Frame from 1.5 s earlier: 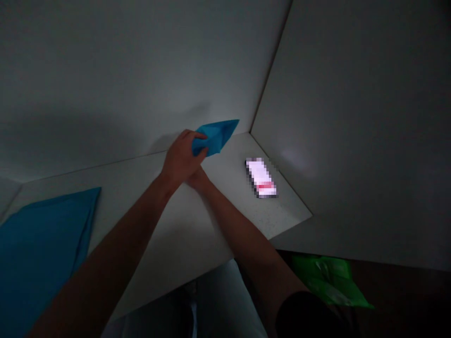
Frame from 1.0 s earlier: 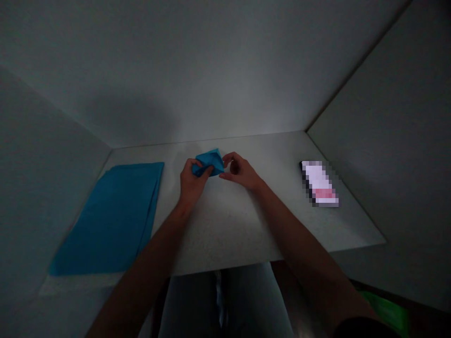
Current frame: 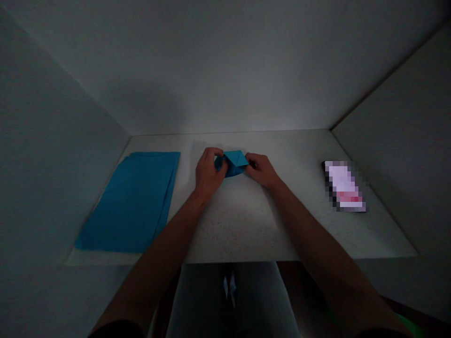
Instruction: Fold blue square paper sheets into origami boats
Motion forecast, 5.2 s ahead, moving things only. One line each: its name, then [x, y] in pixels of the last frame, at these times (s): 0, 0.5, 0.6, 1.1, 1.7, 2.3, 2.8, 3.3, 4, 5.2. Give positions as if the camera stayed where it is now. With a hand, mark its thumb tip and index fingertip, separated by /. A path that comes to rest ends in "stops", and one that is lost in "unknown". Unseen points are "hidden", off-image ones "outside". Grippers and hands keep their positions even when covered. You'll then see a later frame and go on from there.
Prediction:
blue origami paper sheet: [233, 162] [238, 160] [239, 160] [236, 163] [238, 166] [240, 174] [239, 169] [247, 151] [250, 146] [237, 159]
left hand: [222, 161]/[222, 155] [227, 159]/[223, 161] [227, 159]/[222, 162] [228, 165]/[226, 160] [229, 161]/[228, 163] [234, 167]/[234, 167] [236, 171]/[235, 159] [235, 166]/[235, 162] [229, 164]/[229, 165] [232, 163]/[227, 150]
right hand: [243, 165]/[250, 168] [250, 154]/[254, 159] [251, 154]/[255, 158] [245, 158]/[251, 160] [246, 155]/[250, 153] [236, 160]/[242, 158] [249, 146]/[251, 156] [270, 133]/[265, 146] [275, 130]/[269, 146] [248, 142]/[258, 159]

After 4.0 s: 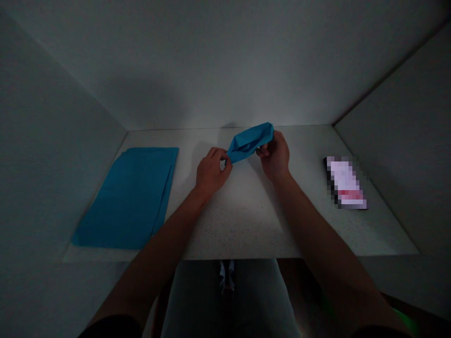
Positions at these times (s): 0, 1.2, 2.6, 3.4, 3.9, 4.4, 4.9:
blue origami paper sheet: [250, 142] [237, 155] [232, 149] [229, 136] [238, 135] [248, 148] [242, 165]
left hand: [228, 159]/[228, 160] [231, 158]/[226, 145] [213, 146]/[209, 150] [203, 137]/[201, 144] [199, 137]/[199, 143] [205, 145]/[205, 146] [211, 157]/[206, 147]
right hand: [277, 124]/[270, 141] [249, 137]/[258, 154] [250, 141]/[256, 145] [261, 136]/[263, 139] [278, 128]/[271, 133] [308, 125]/[294, 136] [266, 139]/[265, 138]

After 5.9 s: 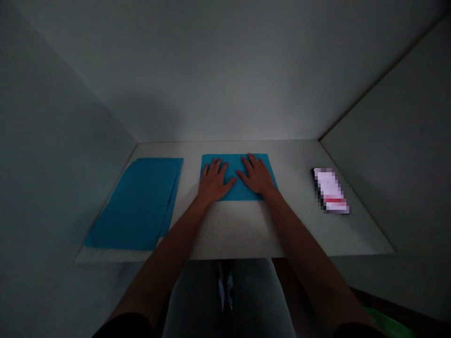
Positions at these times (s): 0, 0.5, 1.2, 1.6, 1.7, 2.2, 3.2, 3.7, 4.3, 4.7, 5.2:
blue origami paper sheet: [237, 177] [240, 200] [240, 210] [242, 213] [242, 213] [242, 218] [147, 202] [148, 201] [155, 200] [154, 199] [177, 203]
left hand: [234, 178]/[226, 162] [231, 198]/[220, 180] [227, 219]/[212, 198] [221, 203]/[211, 190] [223, 203]/[211, 189] [221, 214]/[211, 196] [149, 202]/[143, 189] [155, 202]/[141, 189] [151, 205]/[122, 185] [143, 198]/[128, 190] [175, 189]/[175, 182]
right hand: [236, 171]/[242, 157] [243, 195]/[244, 175] [267, 211]/[266, 191] [267, 215]/[266, 193] [268, 216]/[266, 193] [270, 214]/[273, 189] [271, 214]/[270, 191] [271, 213]/[269, 193] stops

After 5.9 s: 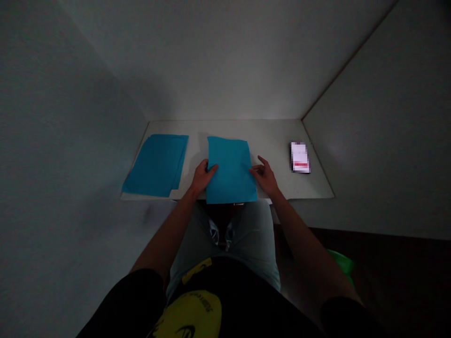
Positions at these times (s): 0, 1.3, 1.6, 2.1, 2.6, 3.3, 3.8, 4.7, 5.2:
left hand: [217, 165]/[214, 164] [216, 160]/[212, 162] [214, 140]/[207, 139] [230, 174]/[228, 160] [232, 173]/[223, 157] [232, 174]/[224, 158] [232, 172]/[219, 155] [242, 186]/[239, 168] [238, 190]/[238, 175]
right hand: [249, 169]/[255, 156] [261, 162]/[261, 161] [253, 146]/[256, 148] [232, 171]/[231, 160] [245, 171]/[251, 156] [246, 177]/[251, 158] [242, 183]/[238, 174] [242, 181]/[237, 172] [242, 179]/[238, 172]

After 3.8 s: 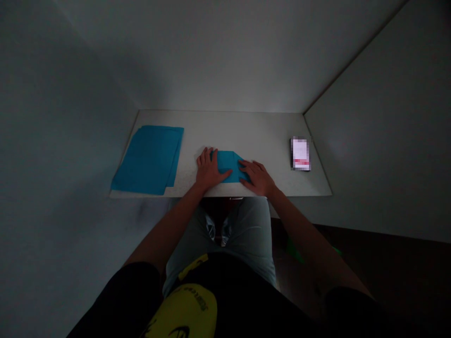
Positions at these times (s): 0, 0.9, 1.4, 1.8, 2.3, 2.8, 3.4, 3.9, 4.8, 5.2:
blue origami paper sheet: [230, 167] [232, 168] [234, 168] [229, 170] [232, 168] [238, 174] [239, 179] [240, 181] [229, 170] [227, 174]
left hand: [230, 169]/[217, 149] [241, 183]/[238, 164] [236, 187]/[237, 171] [238, 189]/[235, 172] [238, 187]/[236, 171] [239, 189]/[237, 172] [240, 196]/[238, 177] [235, 197]/[237, 182] [216, 180]/[218, 176] [218, 189]/[216, 175]
right hand: [240, 180]/[237, 171] [240, 178]/[236, 168] [240, 176]/[236, 168] [227, 167]/[227, 153] [231, 171]/[232, 155] [245, 194]/[245, 170] [244, 198]/[245, 176] [245, 198]/[245, 177] [248, 188]/[244, 175] [247, 188]/[245, 175]

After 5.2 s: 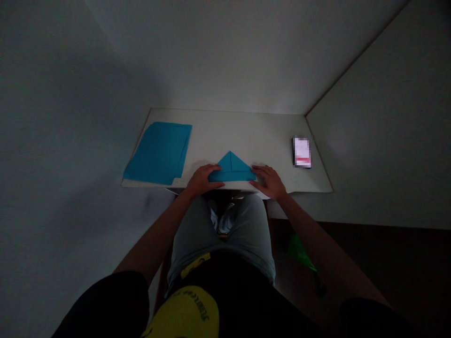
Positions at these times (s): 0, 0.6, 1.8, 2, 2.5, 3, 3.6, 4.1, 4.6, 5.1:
blue origami paper sheet: [232, 169] [232, 170] [231, 175] [230, 184] [230, 171] [231, 181] [231, 184] [234, 176] stops
left hand: [222, 182]/[221, 169] [218, 172]/[220, 165] [215, 191]/[220, 179] [211, 190]/[217, 186] [213, 168]/[208, 157] [212, 192]/[216, 178] [214, 181]/[214, 172] [216, 175]/[213, 166] [216, 178]/[215, 168] [211, 172]/[214, 170]
right hand: [250, 182]/[249, 171] [255, 172]/[256, 163] [244, 193]/[245, 173] [250, 191]/[246, 185] [248, 166]/[252, 161] [249, 186]/[243, 177] [247, 183]/[244, 175] [246, 174]/[246, 158] [247, 176]/[246, 164] [249, 172]/[248, 170]

